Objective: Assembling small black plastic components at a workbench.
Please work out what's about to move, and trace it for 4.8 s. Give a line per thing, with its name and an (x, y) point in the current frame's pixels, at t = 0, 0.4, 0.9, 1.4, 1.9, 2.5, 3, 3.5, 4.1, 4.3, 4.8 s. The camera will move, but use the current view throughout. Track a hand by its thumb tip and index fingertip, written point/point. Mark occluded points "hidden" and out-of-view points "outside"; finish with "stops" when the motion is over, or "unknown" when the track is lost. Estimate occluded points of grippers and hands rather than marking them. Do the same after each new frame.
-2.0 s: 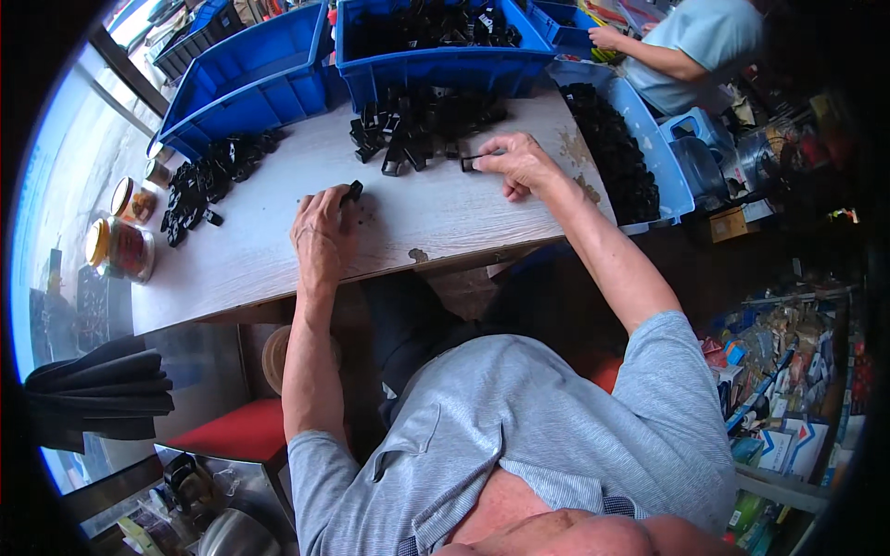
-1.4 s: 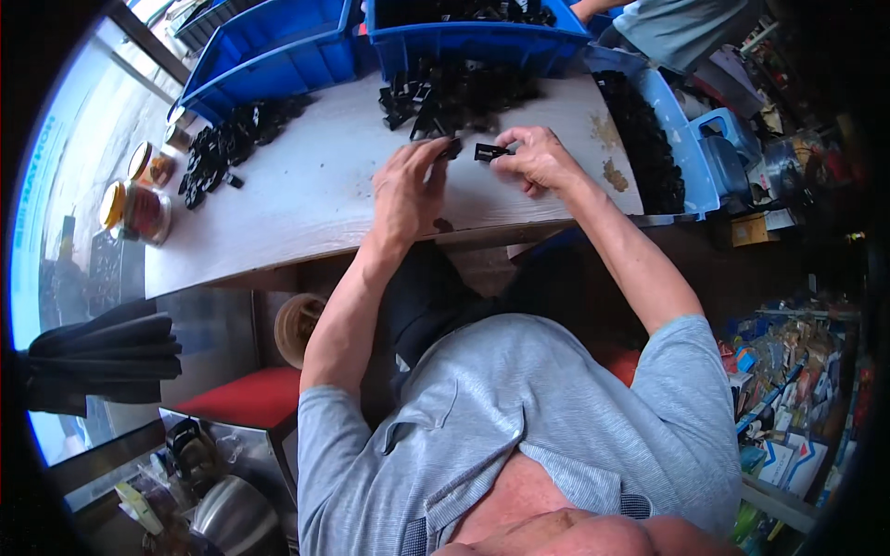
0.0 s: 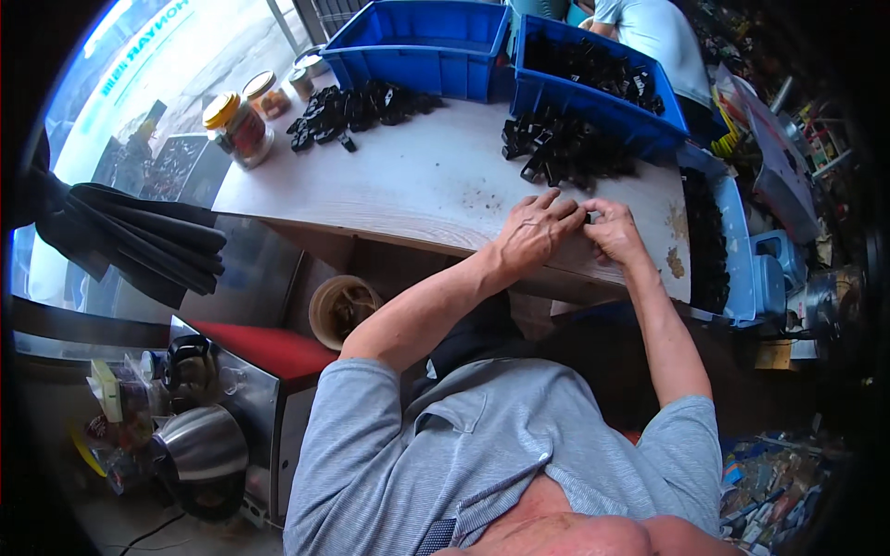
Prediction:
small black plastic insert: (348, 143) (348, 143) (373, 143) (400, 144) (428, 146) (426, 141) (500, 179) (526, 185) hidden hidden hidden
black plastic housing: hidden hidden hidden hidden hidden (614, 197) (598, 196) (597, 199) (583, 214) (589, 215) (577, 211)
left hand: (563, 233)/(585, 210) (556, 229)/(580, 204) (360, 144)/(368, 122) (385, 159)/(399, 137) (420, 154)/(420, 139) (420, 146)/(416, 135) (487, 187)/(490, 166) (510, 190)/(516, 175) (563, 216)/(578, 202) (566, 223)/(584, 209) (503, 173)/(512, 154)
right hand: (585, 227)/(577, 211) (574, 224)/(574, 212) (600, 212)/(606, 209) (667, 195)/(676, 193) (623, 170)/(632, 161) (618, 186)/(623, 197) (599, 209)/(605, 203) (597, 212)/(603, 197) (579, 226)/(573, 211) stops

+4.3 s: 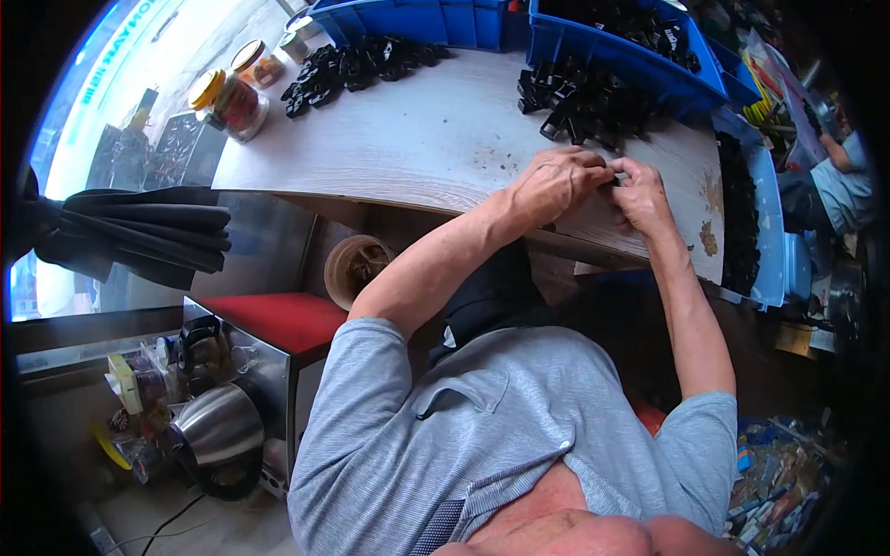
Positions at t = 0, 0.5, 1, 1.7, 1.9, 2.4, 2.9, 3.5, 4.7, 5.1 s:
black plastic housing: (616, 178) (602, 173) (670, 162) hidden hidden hidden hidden hidden hidden hidden
small black plastic insert: hidden hidden (415, 91) (447, 97) (453, 98) (533, 140) (598, 158) hidden hidden hidden
black plastic housing: hidden hidden hidden (642, 132) (642, 136) (613, 164) (608, 164) (613, 169) (604, 169) (612, 166)
left hand: (590, 187)/(610, 171) (518, 130)/(528, 108) (419, 92)/(405, 80) (438, 101)/(436, 92) (445, 105)/(443, 92) (523, 149)/(525, 129) (592, 166)/(600, 146) (595, 175)/(610, 159) (439, 59)/(446, 42) (440, 74)/(443, 58)
right hand: (608, 188)/(600, 171) (602, 184)/(606, 171) (666, 168)/(671, 167) (628, 135)/(637, 120) (626, 137)/(637, 135) (622, 163)/(629, 178) (615, 181)/(613, 156) (615, 182)/(609, 163) (606, 180)/(614, 170) (617, 176)/(623, 170)

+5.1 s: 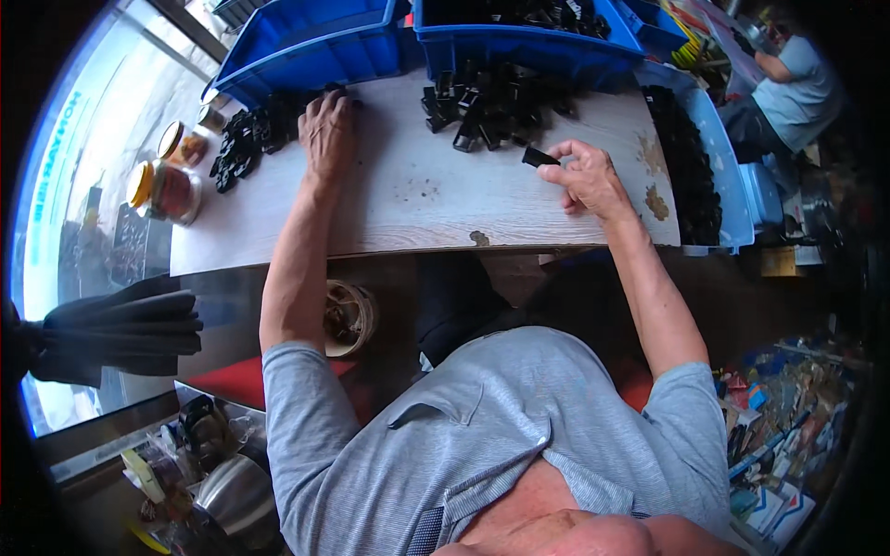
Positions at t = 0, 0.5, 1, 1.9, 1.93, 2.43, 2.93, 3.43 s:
small black plastic insert: hidden (376, 126) (403, 147) (474, 157) (484, 160) (522, 175) hidden hidden
black plastic housing: hidden (563, 109) (564, 107) (519, 168) (517, 172) (534, 173) (538, 175) (525, 172)
left hand: (350, 113)/(350, 96) (378, 133)/(372, 123) (402, 158)/(402, 125) (455, 168)/(456, 149) (468, 168)/(472, 150) (506, 179)/(528, 165) (507, 191)/(533, 166) (482, 168)/(494, 142)
right hand: (544, 169)/(551, 159) (629, 121)/(638, 126) (553, 111)/(573, 104) (527, 182)/(530, 168) stops

